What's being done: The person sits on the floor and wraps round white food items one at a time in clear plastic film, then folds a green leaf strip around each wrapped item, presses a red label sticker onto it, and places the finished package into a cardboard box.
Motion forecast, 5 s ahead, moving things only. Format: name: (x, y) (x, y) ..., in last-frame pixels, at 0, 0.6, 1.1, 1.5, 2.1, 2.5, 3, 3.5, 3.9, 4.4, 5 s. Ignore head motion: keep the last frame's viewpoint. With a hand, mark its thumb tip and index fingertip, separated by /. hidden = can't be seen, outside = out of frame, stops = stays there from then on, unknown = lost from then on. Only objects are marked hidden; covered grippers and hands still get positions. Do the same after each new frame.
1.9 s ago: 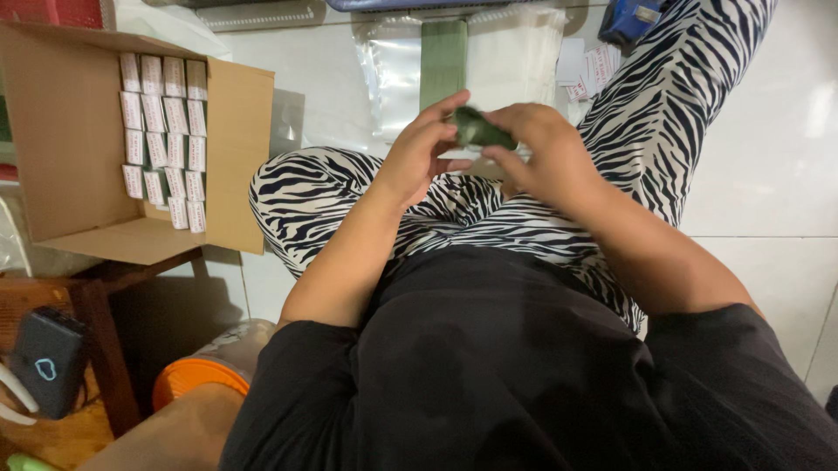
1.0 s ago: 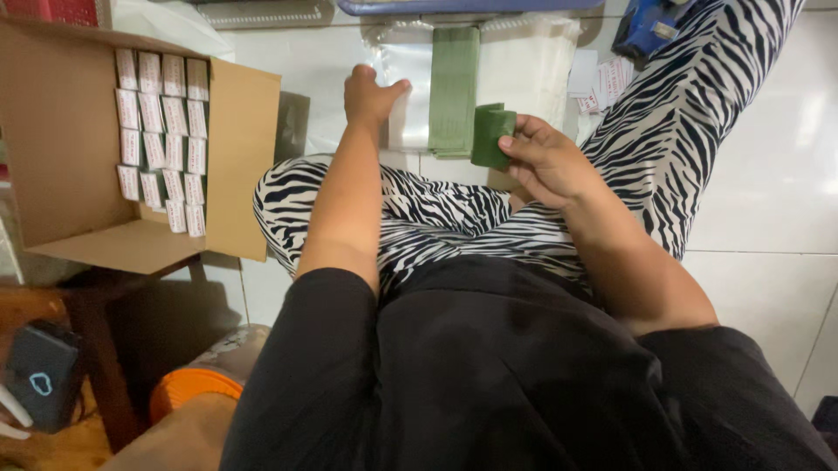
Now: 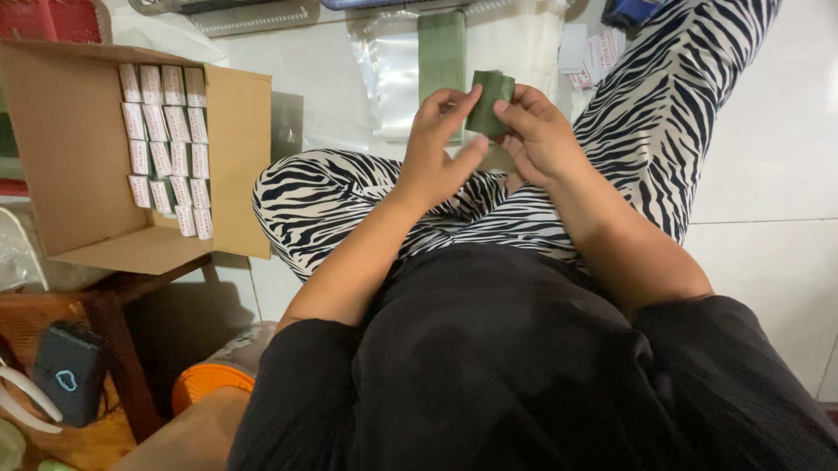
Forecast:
green leaf-wrapped package: (490, 103) (483, 122) (476, 117) (468, 118) (462, 119) (444, 100) (440, 101) (448, 100) (447, 100) (429, 84) (410, 76)
clear plastic film: hidden hidden hidden hidden hidden hidden hidden hidden hidden (449, 68) (432, 61)
left hand: (475, 138)/(474, 90) (477, 122)/(471, 93) (470, 119)/(462, 90) (467, 125)/(462, 99) (458, 119)/(446, 90) (433, 96)/(432, 79) (430, 97)/(428, 78) (439, 97)/(435, 78) (437, 97)/(435, 77) (415, 85)/(415, 66) (397, 77)/(397, 60)
right hand: (502, 103)/(495, 91) (495, 128)/(483, 119) (489, 120)/(475, 114) (482, 120)/(470, 115) (517, 98)/(510, 85) (563, 47)/(591, 19) (555, 39)/(581, 22) (557, 37)/(582, 14) (571, 30)/(586, 15) (504, 76)/(520, 45) (471, 78)/(483, 62)

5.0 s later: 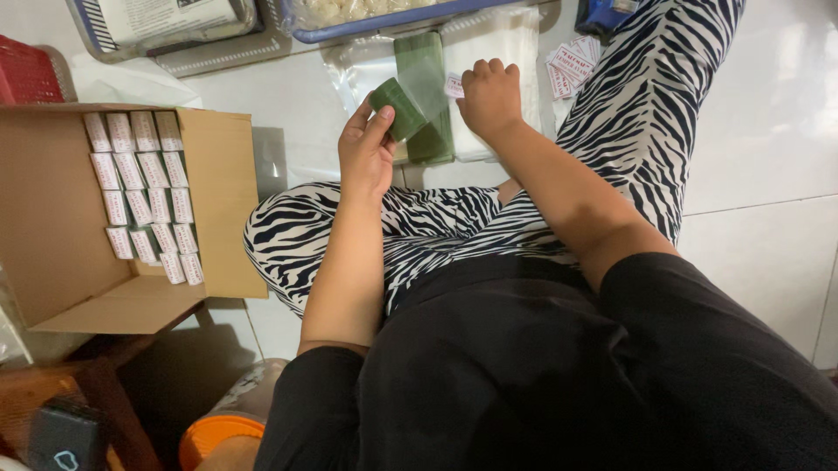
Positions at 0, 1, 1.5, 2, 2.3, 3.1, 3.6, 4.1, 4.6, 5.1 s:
green leaf-wrapped package: (398, 109) (403, 111) (404, 111) (408, 112) (409, 111) (410, 112) (410, 112) (411, 112) (412, 111) (417, 116)
left hand: (386, 112)/(383, 93) (391, 112)/(387, 92) (393, 113)/(390, 92) (393, 114)/(389, 94) (393, 114)/(389, 93) (395, 115)/(390, 95) (395, 115)/(391, 94) (395, 114)/(392, 94) (396, 114)/(391, 93) (406, 117)/(400, 94)
right hand: (457, 101)/(468, 84) (481, 84)/(493, 71) (494, 79)/(487, 63) (489, 91)/(490, 69) (491, 91)/(488, 61) (489, 91)/(490, 77) (489, 89)/(494, 77) (485, 92)/(487, 70) (487, 85)/(490, 73) (486, 82)/(489, 88)

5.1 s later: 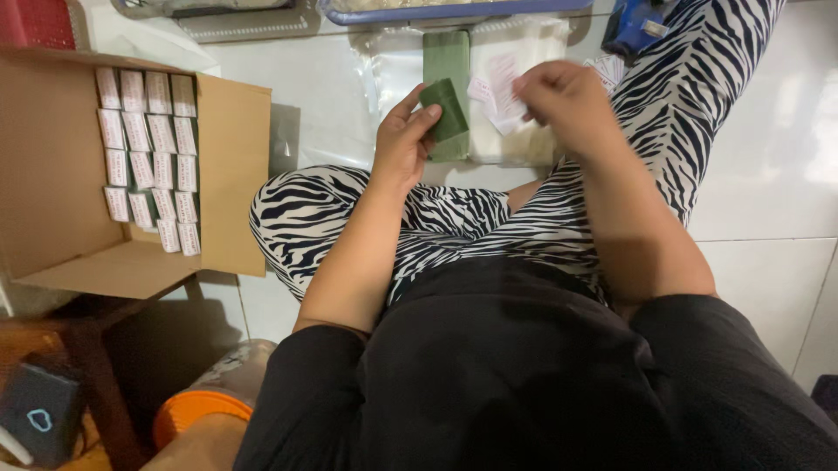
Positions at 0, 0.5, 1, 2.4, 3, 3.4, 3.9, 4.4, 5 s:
green leaf-wrapped package: (444, 110) (447, 117) (443, 115) (487, 156) (503, 165) (506, 167) (499, 161) (508, 176) (483, 143)
red-printed label: (504, 89) (454, 116) (448, 115) (488, 158) (502, 173) (505, 171) (507, 155) hidden hidden
clear plastic film: hidden hidden hidden hidden (522, 143) (515, 153) (503, 152) (504, 175) hidden
left hand: (434, 110)/(428, 87) (443, 118)/(426, 87) (444, 117)/(420, 79) (486, 154)/(481, 132) (506, 163)/(504, 140) (504, 163)/(501, 147) (491, 155)/(487, 145) (505, 194)/(497, 160) (483, 152)/(471, 106)
right hand: (520, 84)/(521, 90) (465, 117)/(476, 123) (464, 114)/(467, 110) (512, 173)/(526, 145) (531, 168)/(539, 162) (521, 171)/(538, 121) (521, 195)/(514, 181) (525, 190)/(523, 163) (687, 4)/(691, 2)

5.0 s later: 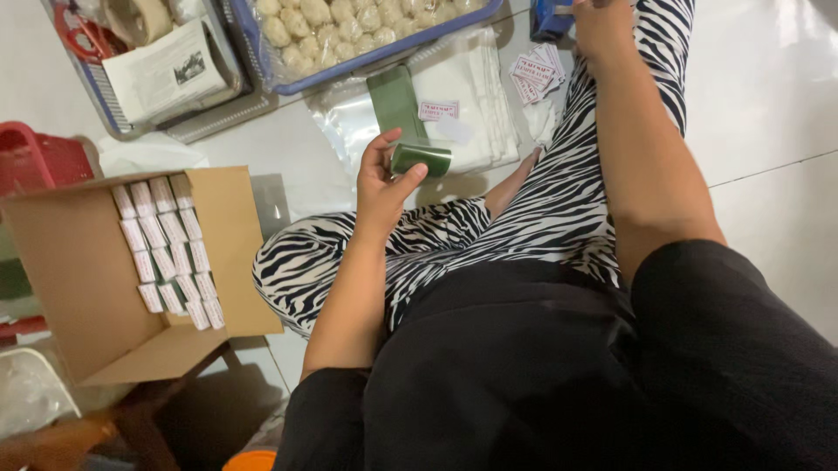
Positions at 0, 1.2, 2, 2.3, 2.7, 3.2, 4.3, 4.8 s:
green leaf-wrapped package: (420, 161) (409, 151) (410, 158) (402, 165) (399, 166) (404, 170) (436, 191) (296, 208)
red-printed label: hidden hidden hidden (383, 167) (382, 170) hidden (429, 194) hidden
left hand: (422, 169)/(401, 132) (410, 157)/(387, 126) (419, 170)/(397, 152) (410, 179)/(395, 168) (404, 184)/(397, 177) (413, 184)/(395, 161) (443, 227)/(421, 158) (325, 224)/(298, 182)
right hand: outside (544, 27)/(551, 29) (448, 140)/(445, 124) (438, 174)/(449, 88) (419, 165)/(432, 107) (424, 176)/(435, 112) (456, 215)/(438, 153) (397, 199)/(370, 138)

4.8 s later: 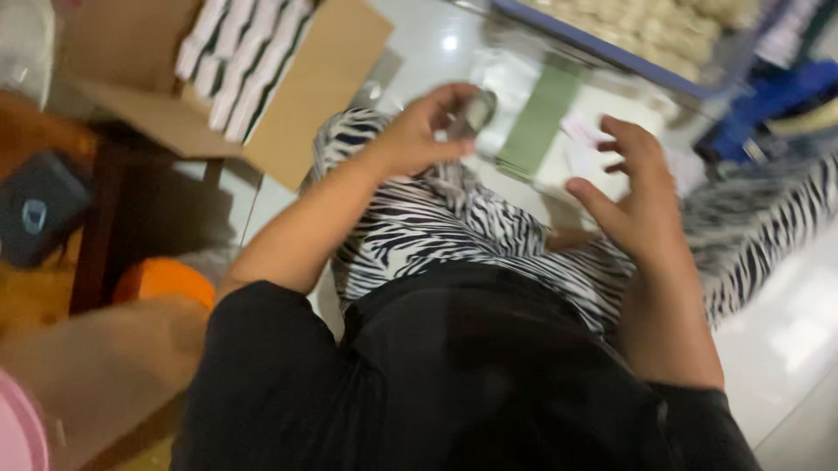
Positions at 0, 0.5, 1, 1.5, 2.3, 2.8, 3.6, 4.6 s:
green leaf-wrapped package: (471, 115) hidden hidden hidden hidden (189, 57) stops
translucent plastic sheet: hidden hidden hidden hidden (623, 143) (623, 143) (639, 126) (624, 150)
left hand: (470, 148)/(479, 92) (167, 53)/(145, 45) (195, 74)/(177, 71) (192, 76)/(182, 76) unknown
right hand: (565, 186)/(602, 119) (526, 132)/(545, 84) (507, 109)/(524, 62) (509, 116)/(525, 76) (612, 165)/(649, 162) (627, 135)/(656, 141) (648, 137)/(658, 139) (642, 135)/(634, 142)

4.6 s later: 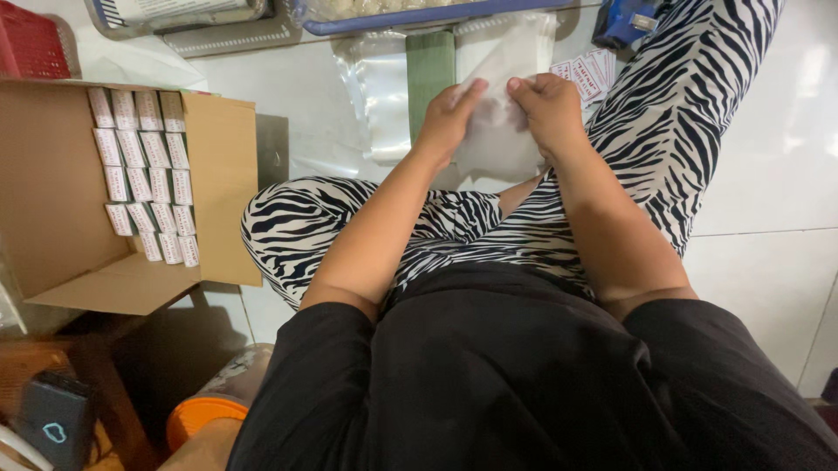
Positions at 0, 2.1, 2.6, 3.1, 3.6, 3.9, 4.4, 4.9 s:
translucent plastic sheet: (504, 105) hidden hidden hidden (400, 67) (434, 130) (490, 179) (507, 175)
round white food ball: hidden hidden hidden hidden (387, 44) (438, 109) (502, 166) (488, 177)
left hand: (479, 88)/(487, 96) (442, 137)/(452, 125) (450, 155)/(461, 130) (440, 146)/(441, 127) (345, 62)/(365, 50) (392, 126)/(405, 103) (450, 143)/(464, 140) (453, 142)/(505, 131)

